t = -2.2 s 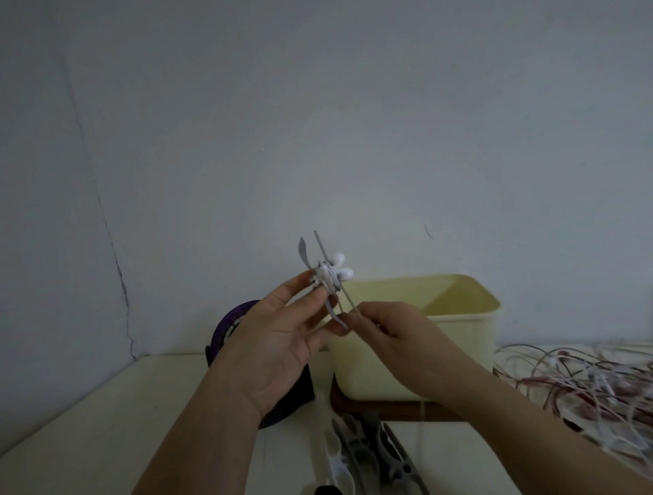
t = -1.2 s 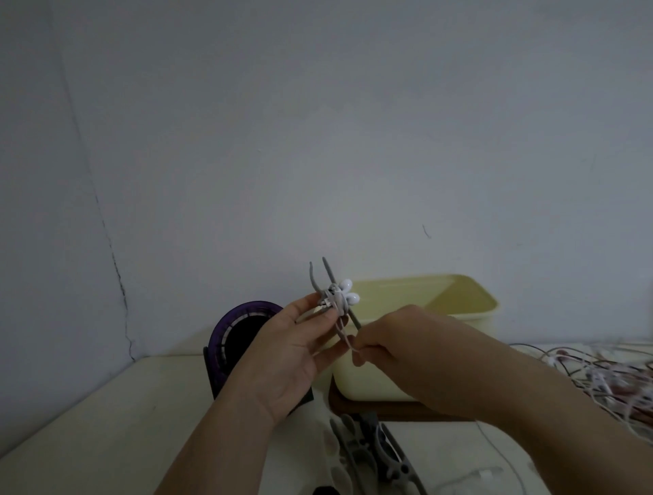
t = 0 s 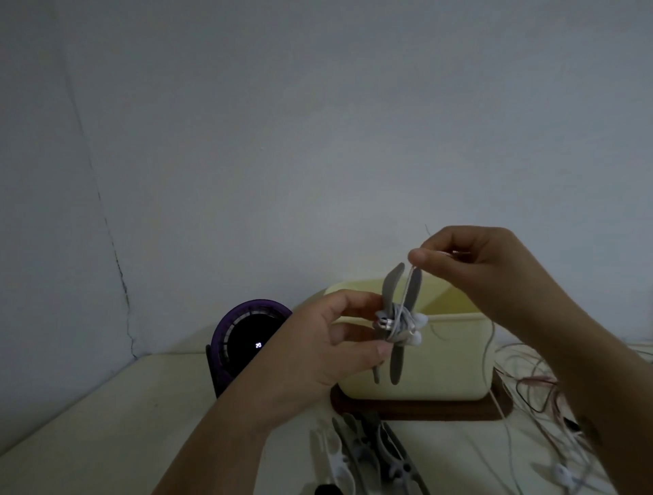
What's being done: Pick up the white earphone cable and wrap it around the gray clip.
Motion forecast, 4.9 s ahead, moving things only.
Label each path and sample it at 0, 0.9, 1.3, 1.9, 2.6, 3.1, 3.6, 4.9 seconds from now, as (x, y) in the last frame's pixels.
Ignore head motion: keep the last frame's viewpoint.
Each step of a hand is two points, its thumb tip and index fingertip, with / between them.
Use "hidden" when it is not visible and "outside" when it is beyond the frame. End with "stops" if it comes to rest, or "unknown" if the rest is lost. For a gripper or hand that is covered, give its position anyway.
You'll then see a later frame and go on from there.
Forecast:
gray clip: (394, 320) (321, 286) (357, 306) (407, 311) (324, 280) (350, 299) (382, 321) (370, 318)
white earphones: (404, 324) (328, 283) (363, 306) (415, 314) (331, 278) (358, 300) (387, 322) (376, 319)
left hand: (390, 349)/(394, 309) (326, 300)/(329, 278) (354, 327)/(353, 294) (394, 343)/(410, 295) (326, 296)/(333, 265) (350, 313)/(353, 285) (373, 341)/(383, 304) (361, 337)/(374, 306)
right hand: (416, 253)/(412, 268) (345, 326)/(336, 339) (369, 295)/(373, 314) (389, 283)/(393, 302) (355, 322)/(353, 338) (373, 265)/(375, 293) (383, 258)/(391, 275) (381, 273)/(388, 283)

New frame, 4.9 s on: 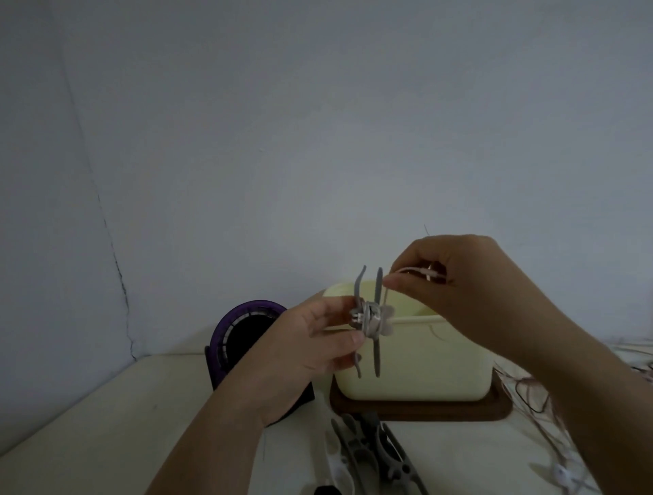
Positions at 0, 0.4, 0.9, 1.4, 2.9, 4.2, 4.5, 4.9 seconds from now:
gray clip: (368, 318) (369, 322) (359, 318) (362, 313) (355, 321) (353, 297) (345, 264) (348, 261)
white earphones: (374, 319) (377, 323) (368, 314) (371, 309) (360, 331) (365, 305) (333, 267) (338, 263)
left hand: (359, 338)/(372, 307) (366, 342)/(371, 308) (364, 327)/(381, 316) (364, 324)/(363, 297) (349, 320)/(360, 301) (343, 285)/(369, 269) (351, 259)/(341, 239) (343, 271)/(352, 240)
right hand: (379, 274)/(386, 283) (383, 262)/(390, 269) (373, 268)/(373, 283) (378, 255)/(383, 269) (371, 294)/(348, 304) (362, 285)/(345, 283) (355, 278)/(352, 271) (368, 279)/(364, 271)

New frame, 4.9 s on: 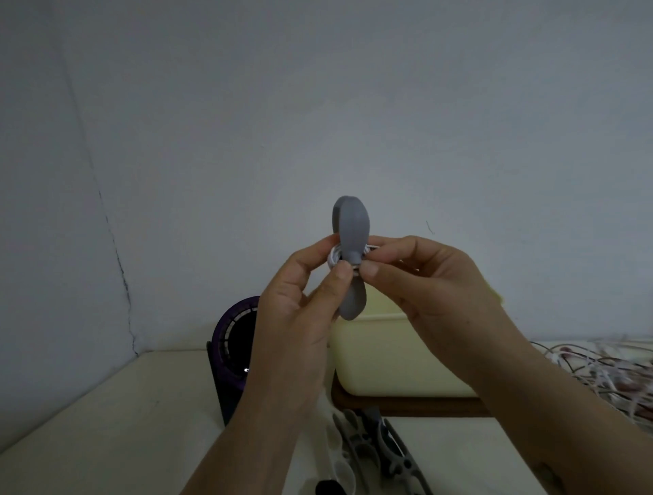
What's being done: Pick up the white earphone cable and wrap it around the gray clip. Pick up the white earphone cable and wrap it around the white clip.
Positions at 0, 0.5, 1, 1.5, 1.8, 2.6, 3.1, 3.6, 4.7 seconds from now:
gray clip: (351, 255) (352, 281) (417, 271) hidden hidden hidden hidden hidden hidden
white earphones: (341, 257) (351, 278) (417, 271) hidden hidden hidden hidden hidden hidden
white earphones: hidden hidden hidden hidden (648, 444) (581, 432) (522, 353) (472, 351) (640, 385)
left hand: (346, 266)/(355, 235) (344, 281)/(345, 249) (375, 342)/(369, 297) (379, 358)/(378, 316) (472, 400)/(474, 365) (489, 340)/(526, 368) (338, 300)/(369, 301) (298, 305)/(319, 315) outside/(631, 420)
right hand: (371, 274)/(367, 266) (371, 288)/(367, 279) (421, 274)/(423, 271) (428, 277)/(422, 278) (544, 357)/(535, 359) outside outside (646, 248)/(552, 312) outside

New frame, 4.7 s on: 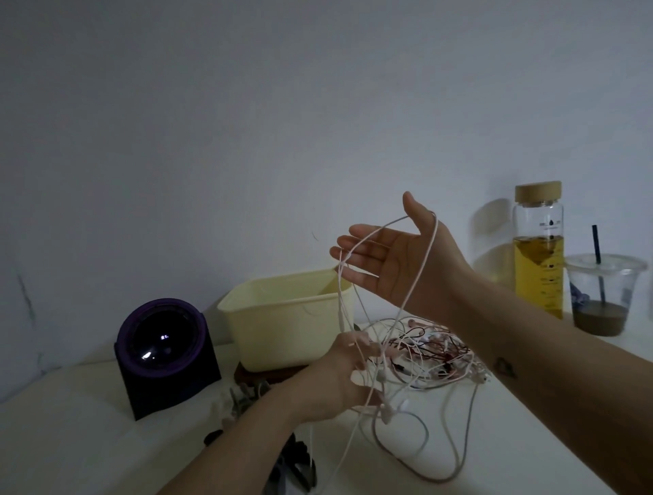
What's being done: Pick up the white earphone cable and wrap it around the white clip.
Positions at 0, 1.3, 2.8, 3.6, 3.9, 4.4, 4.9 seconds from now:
white earphones: (375, 322) (316, 299) (256, 292) (258, 299) (285, 261) (372, 214) (400, 232)
left hand: (389, 397)/(395, 348) (221, 212)/(237, 207) (182, 180)/(185, 179) (188, 160)/(187, 147) (129, 153)/(122, 136) (220, 206)/(226, 207) (261, 213)/(268, 228)
right hand: (398, 193)/(349, 235) (330, 314)/(323, 307) (260, 237)/(257, 247) (270, 332)/(273, 326) (345, 278)/(357, 293) (408, 203)/(410, 221) (410, 212)/(403, 225)

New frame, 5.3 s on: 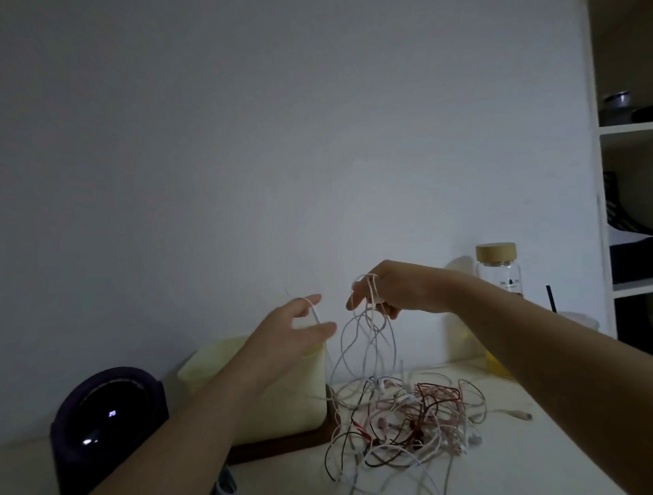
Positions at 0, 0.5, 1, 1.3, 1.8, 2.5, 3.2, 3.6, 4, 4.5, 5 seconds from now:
white earphones: (365, 325) (362, 332) (363, 321) (362, 308) (366, 297) (373, 309) (305, 294) (124, 348) outside outside (140, 453)
left hand: (336, 315)/(324, 290) (348, 321)/(355, 320) (329, 351)/(330, 360) (307, 342)/(312, 355) (284, 371)/(289, 363) (282, 383)/(283, 368) (203, 266)/(209, 266) (12, 283)/(24, 273) outside outside (126, 426)/(132, 428)
right hand: (359, 286)/(350, 308) (353, 287)/(350, 316) (386, 257)/(367, 270) (413, 225)/(387, 234) (416, 222)/(399, 207) (416, 238)/(415, 240) (326, 211)/(323, 220) (127, 285)/(123, 300) (81, 451)/(82, 414) (143, 401)/(128, 405) (180, 409)/(159, 418)

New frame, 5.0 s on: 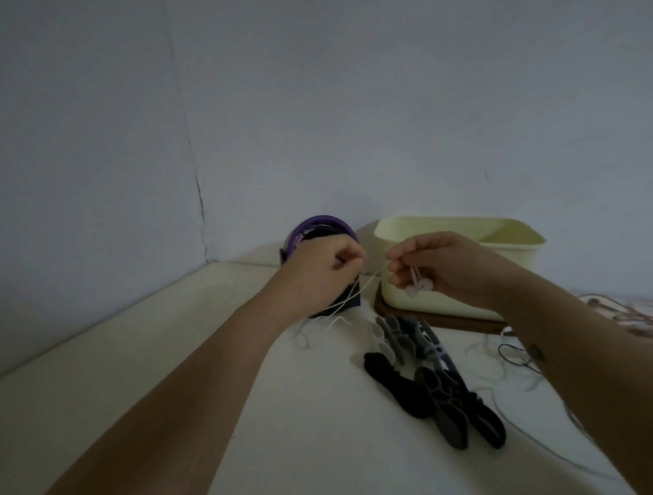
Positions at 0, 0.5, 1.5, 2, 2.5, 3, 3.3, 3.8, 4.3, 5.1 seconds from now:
white earphones: (372, 286) (396, 267) (398, 271) (407, 280) (406, 284) (405, 293) (402, 290) (405, 291) (404, 289) (408, 284)
white clip: (381, 341) (378, 347) (362, 315) (360, 258) (375, 269) (380, 280) (379, 283) (386, 274) stops
left hand: (362, 259)/(371, 263) (389, 314)/(428, 317) (363, 317)/(369, 307) (352, 260)/(372, 267) (394, 271)/(399, 270) (398, 260)/(406, 271) (401, 257)/(408, 272) (408, 279)/(417, 268) (411, 280)/(424, 269) (409, 273)/(416, 265)
right hand: (401, 260)/(388, 262) (395, 243)/(379, 243) (409, 253)/(391, 255) (411, 256)/(401, 261) (408, 264)/(406, 269) (406, 272)/(400, 269) (403, 269)/(397, 268) (403, 270)/(402, 267) (397, 267)/(397, 266) (400, 262)/(397, 257)

